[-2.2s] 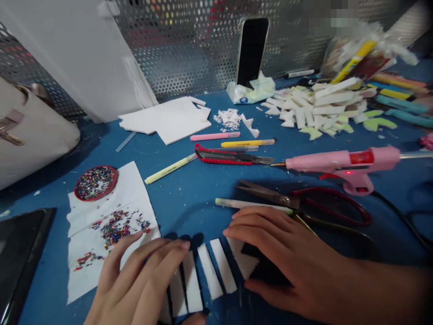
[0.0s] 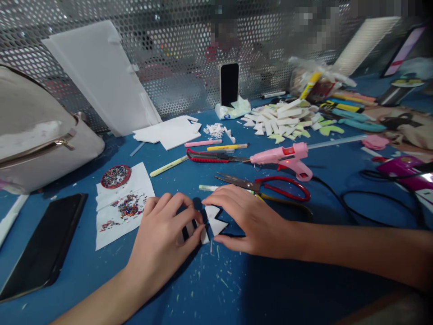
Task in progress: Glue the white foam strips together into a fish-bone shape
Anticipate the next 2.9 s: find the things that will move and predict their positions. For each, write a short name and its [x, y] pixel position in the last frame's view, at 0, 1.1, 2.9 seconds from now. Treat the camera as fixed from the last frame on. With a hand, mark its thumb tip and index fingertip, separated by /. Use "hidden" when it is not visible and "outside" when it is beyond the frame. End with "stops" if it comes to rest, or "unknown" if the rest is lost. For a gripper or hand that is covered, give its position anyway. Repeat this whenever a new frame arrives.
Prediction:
left hand: [197, 219]/[199, 223] [196, 218]/[198, 222] [164, 260]/[158, 240]

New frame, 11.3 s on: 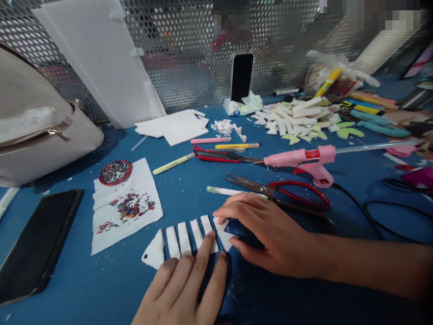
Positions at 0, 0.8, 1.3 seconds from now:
right hand: [235, 237]/[218, 220] [231, 251]/[215, 218] [234, 245]/[213, 216]

